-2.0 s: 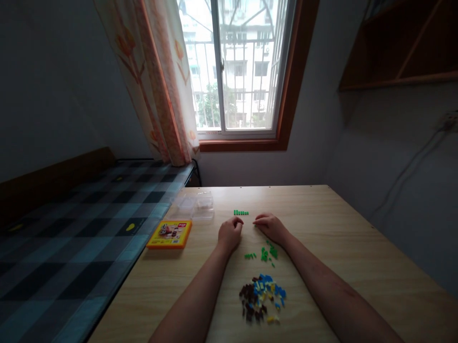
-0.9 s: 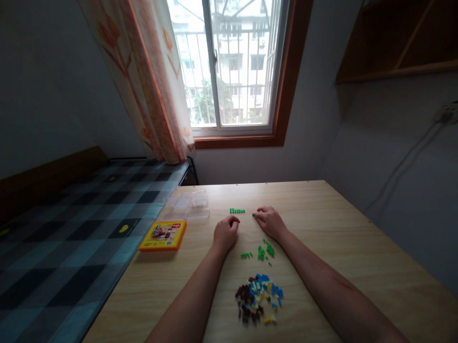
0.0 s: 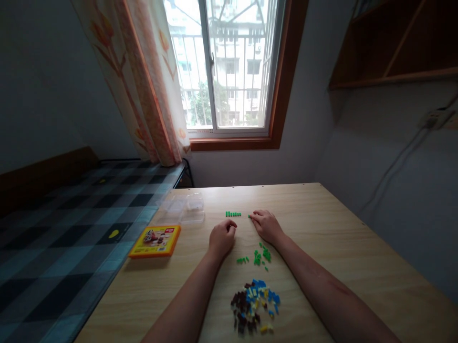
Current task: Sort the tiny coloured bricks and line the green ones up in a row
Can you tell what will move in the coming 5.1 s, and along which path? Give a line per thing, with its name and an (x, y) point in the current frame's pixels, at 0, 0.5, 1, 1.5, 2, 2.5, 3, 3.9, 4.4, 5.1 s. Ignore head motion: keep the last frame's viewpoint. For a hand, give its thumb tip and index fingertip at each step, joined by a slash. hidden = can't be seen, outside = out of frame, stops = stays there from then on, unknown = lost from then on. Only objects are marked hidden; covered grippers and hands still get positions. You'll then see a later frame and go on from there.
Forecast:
tiny green brick: (250, 217) (245, 215) stops
left hand: (232, 228)/(236, 228) (232, 228)/(236, 228) (232, 228)/(236, 228) (232, 228)/(237, 228) (232, 228)/(237, 228) (232, 228)/(237, 228) (231, 227)/(236, 227) (246, 257)/(241, 253) (240, 255)/(238, 251) (243, 256)/(237, 251)
right hand: (253, 220)/(249, 218) (248, 219)/(245, 216) (247, 219)/(242, 216) (247, 220)/(241, 216) (247, 220)/(242, 216) (247, 219)/(242, 215) (250, 218)/(245, 209) (256, 239)/(249, 222) (256, 239)/(251, 234) (251, 255)/(247, 257)

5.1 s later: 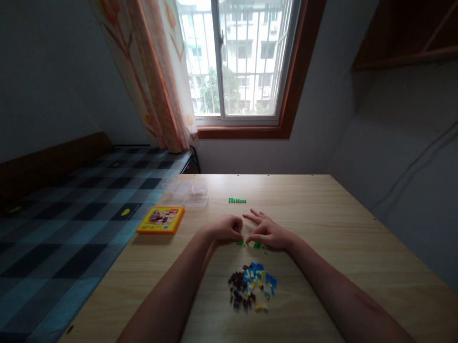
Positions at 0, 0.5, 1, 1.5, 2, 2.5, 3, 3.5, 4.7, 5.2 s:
left hand: (243, 240)/(237, 235) (241, 242)/(237, 234) (241, 243)/(236, 234) (239, 240)/(236, 232) (238, 230)/(233, 224) (241, 224)/(233, 222) (242, 230)/(236, 229) (244, 234)/(239, 231) (246, 234)/(256, 232) (247, 232)/(255, 229)
right hand: (250, 239)/(246, 242) (252, 230)/(247, 235) (262, 211)/(253, 219) (274, 197)/(268, 202) (272, 198)/(268, 202) (259, 222)/(256, 228) (256, 230)/(252, 234) (259, 228)/(256, 235) (268, 223)/(261, 217) (269, 229)/(259, 220)

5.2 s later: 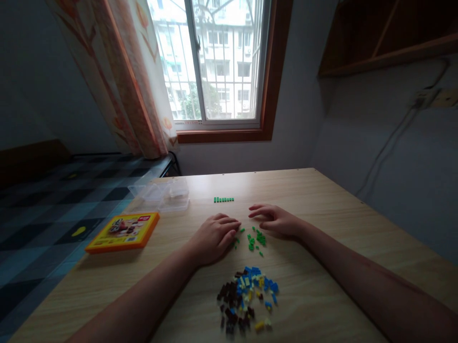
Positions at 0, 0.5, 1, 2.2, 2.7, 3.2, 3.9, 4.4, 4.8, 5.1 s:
tiny green brick: (243, 230) (241, 227) (240, 226) (240, 228) (241, 228) (243, 222) (238, 198) stops
left hand: (237, 232)/(245, 229) (239, 234)/(247, 230) (234, 223)/(241, 223) (230, 224)/(234, 224) (228, 225)/(233, 227) (228, 226)/(233, 227) stops
right hand: (262, 227)/(250, 218) (260, 221)/(251, 219) (254, 223)/(244, 224) (241, 227)/(239, 224) (242, 228)/(240, 224) (246, 220)/(243, 220) (241, 196)/(236, 195) (239, 198)/(235, 199) stops

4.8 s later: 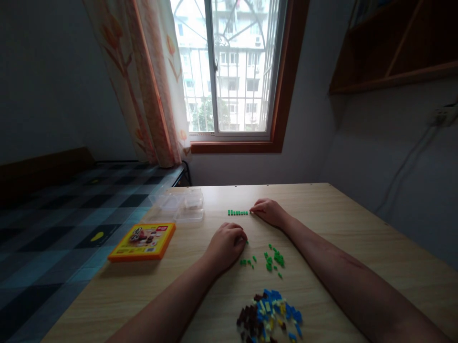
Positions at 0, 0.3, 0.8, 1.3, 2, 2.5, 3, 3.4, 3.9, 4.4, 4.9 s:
tiny green brick: (247, 241) (247, 242) (247, 242) (246, 242) (246, 243) (252, 232) (258, 212) (254, 213) stops
left hand: (241, 241)/(247, 244) (242, 241)/(248, 243) (242, 242)/(248, 243) (242, 241)/(248, 243) (227, 232)/(233, 230) (229, 231)/(235, 232) stops
right hand: (254, 211)/(249, 213) (254, 210)/(249, 211) (253, 212)/(249, 213) (253, 212)/(249, 214) (250, 234)/(244, 232) (256, 233)/(252, 231) (259, 213)/(256, 211) (256, 213)/(253, 214) (255, 214)/(251, 216) stops

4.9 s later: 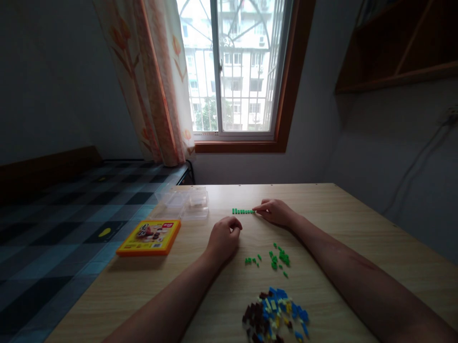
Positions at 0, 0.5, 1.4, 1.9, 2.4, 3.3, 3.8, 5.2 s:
tiny green brick: hidden hidden hidden hidden hidden (252, 256) (252, 254) (247, 236)
left hand: (235, 230)/(242, 231) (235, 230)/(242, 232) (235, 231)/(242, 232) (235, 230)/(242, 232) (235, 230)/(242, 231) (250, 261)/(251, 252) (249, 256)/(249, 254) (247, 235)/(246, 234)
right hand: (259, 212)/(253, 212) (259, 211)/(254, 212) (260, 210)/(255, 212) (259, 212)/(255, 214) (261, 209)/(256, 210) (278, 201)/(276, 201) (286, 215)/(283, 215) (280, 239)/(276, 236)

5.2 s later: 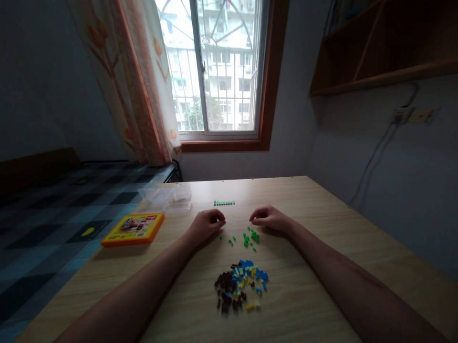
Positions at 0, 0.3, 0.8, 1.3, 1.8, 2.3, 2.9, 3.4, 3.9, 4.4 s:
left hand: (225, 223)/(224, 223) (223, 225)/(225, 225) (221, 225)/(227, 223) (221, 226)/(227, 224) (224, 226)/(229, 224) (225, 226)/(230, 224) (228, 227)/(232, 229) (227, 226)/(230, 228) (225, 224)/(232, 215) (221, 226)/(230, 229)
right hand: (252, 224)/(251, 223) (252, 232)/(250, 232) (249, 227)/(250, 236) (248, 235)/(248, 246) (240, 236)/(242, 242) (244, 224)/(236, 221) (250, 234)/(248, 242) (250, 240)/(243, 242) (243, 224)/(239, 225) (258, 215)/(251, 216)

